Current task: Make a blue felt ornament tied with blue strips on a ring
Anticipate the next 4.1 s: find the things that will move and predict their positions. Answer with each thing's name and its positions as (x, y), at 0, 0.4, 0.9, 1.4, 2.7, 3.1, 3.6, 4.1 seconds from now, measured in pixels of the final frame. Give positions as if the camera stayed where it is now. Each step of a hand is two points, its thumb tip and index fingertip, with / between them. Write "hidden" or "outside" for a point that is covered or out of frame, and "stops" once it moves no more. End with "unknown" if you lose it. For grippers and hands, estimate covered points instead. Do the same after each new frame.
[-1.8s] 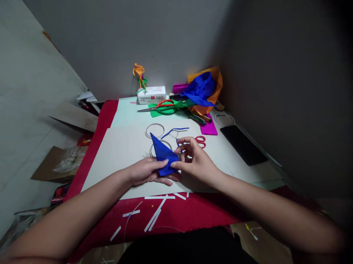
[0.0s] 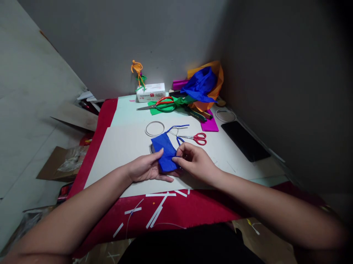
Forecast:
blue felt sheet: (165, 153) (165, 155) (162, 151) (167, 158) (171, 150) (175, 148) (167, 152) (173, 157)
left hand: (165, 150)/(179, 160) (167, 156)/(176, 158) (165, 155)/(174, 162) (167, 157)/(179, 158) (170, 163)/(182, 170) (168, 173)/(182, 163) (174, 161)/(181, 158) (174, 159)/(180, 163)
right hand: (174, 159)/(180, 157) (178, 158)/(181, 154) (171, 182)/(162, 180) (178, 159)/(186, 150) (180, 152)/(185, 141) (183, 148)/(188, 137) (176, 157)/(179, 147) (192, 137)/(197, 140)

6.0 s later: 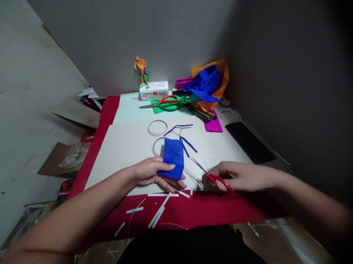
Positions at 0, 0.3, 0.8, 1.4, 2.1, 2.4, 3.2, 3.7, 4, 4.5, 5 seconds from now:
blue felt sheet: (173, 158) (174, 161) (178, 159) (177, 159) (172, 173) (170, 173) (170, 161) (166, 162) (178, 150) (181, 161) (176, 161)
small red-handled scissors: (210, 176) (204, 184) (200, 181) (200, 180) (197, 177) (194, 174) (191, 168) (199, 173) (200, 148) (185, 146) (179, 141)
left hand: (174, 168)/(183, 178) (175, 171)/(182, 181) (176, 172)/(182, 183) (176, 173)/(182, 184) (176, 168)/(181, 179) (175, 168)/(180, 178) (172, 157)/(180, 161) (173, 160)/(180, 164) (174, 159)/(180, 167) (179, 165)/(183, 171) (175, 156)/(180, 165)
right hand: (214, 188)/(226, 193) (210, 193)/(218, 204) (206, 193)/(215, 201) (205, 193)/(215, 197) (203, 187)/(211, 190) (198, 185)/(208, 185) (191, 171)/(202, 185) (211, 174)/(214, 193) (212, 151)/(192, 166) (187, 158)/(188, 143) (180, 152)/(182, 138)

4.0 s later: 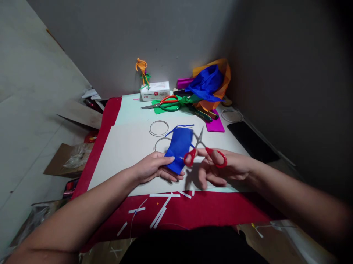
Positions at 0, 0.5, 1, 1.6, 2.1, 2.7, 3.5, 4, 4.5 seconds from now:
blue felt sheet: (179, 150) (182, 162) (177, 162) (182, 159) (181, 168) (184, 160) (179, 156) stops
small red-handled scissors: (201, 149) (186, 146) (179, 141) (181, 137) (177, 144) (210, 130) (194, 180) (190, 175) (187, 174)
left hand: (175, 159)/(181, 168) (180, 165)/(184, 171) (177, 156)/(181, 165) (183, 169)/(183, 176) (179, 164)/(179, 172) (178, 162)/(180, 169) (175, 157)/(180, 163) (176, 158)/(180, 164) (177, 159)/(180, 168)
right hand: (213, 152)/(193, 167) (188, 159)/(189, 143) (182, 152)/(183, 138) (180, 149)/(185, 135) (178, 156)/(180, 142) (194, 144)/(199, 142) (197, 180)/(199, 205) (192, 176)/(194, 199) (189, 176)/(190, 198)

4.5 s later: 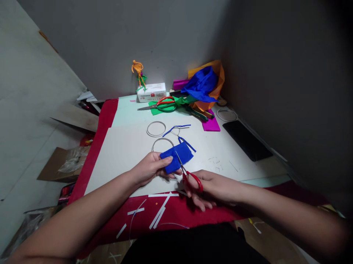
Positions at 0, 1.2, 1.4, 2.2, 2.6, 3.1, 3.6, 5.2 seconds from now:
blue felt sheet: (176, 157) (180, 157) (184, 154) (183, 156) (185, 154) (184, 153) (179, 157) (179, 166)
small red-handled scissors: (185, 172) (186, 174) (185, 171) (185, 170) (184, 165) (186, 168) (184, 164) (195, 177)
left hand: (175, 159)/(178, 167) (173, 155)/(178, 169) (174, 156)/(178, 168) (175, 156)/(178, 172) (173, 155)/(175, 173) (174, 154)/(176, 173) (173, 154)/(176, 173) (176, 166)/(167, 182)
right hand: (187, 174)/(189, 197) (186, 176)/(189, 197) (185, 172)/(187, 195) (183, 173)/(190, 191) (183, 165)/(187, 186) (185, 169)/(190, 190) (182, 165)/(187, 185) (196, 185)/(188, 175)

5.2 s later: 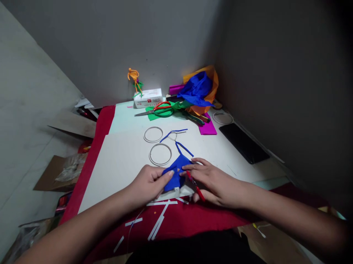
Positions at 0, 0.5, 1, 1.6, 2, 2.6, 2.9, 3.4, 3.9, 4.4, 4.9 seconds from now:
blue felt sheet: (176, 172) (172, 174) (169, 170) (169, 168) (170, 166) (167, 170) (163, 179) (165, 173) (165, 172) (164, 172) (166, 169)
small red-handled scissors: (192, 184) (176, 160) (164, 150) (169, 148) (172, 145) (170, 148) (162, 171) (170, 152) (171, 149) (170, 148) (174, 143)
wire figure with blue-wrapped limbs: (175, 140) (175, 140) (176, 133) (179, 132) (187, 142) (188, 135) stops
larger silver wire ring: (161, 154) (161, 154) (161, 154) (161, 150) (167, 143) (167, 149) stops
right hand: (194, 192)/(186, 182) (181, 164)/(177, 160) (171, 154)/(166, 149) (176, 149)/(171, 147) (181, 146)/(174, 143) (177, 154)/(173, 149) (170, 175)/(168, 165) (166, 168)/(171, 151) (166, 162)/(173, 146) (167, 161)/(173, 147) (169, 158)/(175, 145)

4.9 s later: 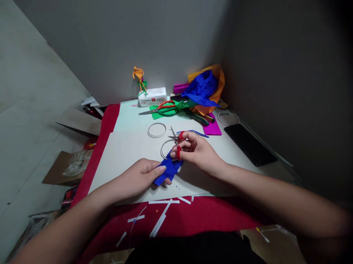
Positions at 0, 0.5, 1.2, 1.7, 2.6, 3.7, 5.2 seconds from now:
small red-handled scissors: (178, 142) (178, 146) (201, 138) (220, 150) hidden hidden (218, 149)
wire figure with blue-wrapped limbs: (193, 133) (193, 133) (193, 133) (193, 133) (191, 144) (178, 171) (168, 173)
small blue felt square: hidden hidden hidden hidden (193, 136) (181, 159) (173, 162)
left hand: (169, 168)/(172, 181) (169, 167)/(172, 177) (166, 162)/(169, 171) (169, 163)/(173, 172) unknown
right hand: (172, 157)/(178, 145) (175, 158)/(179, 144) (202, 143)/(202, 145) (226, 151)/(228, 155) (196, 132)/(196, 133) (187, 155)/(190, 152) (174, 155)/(174, 155)

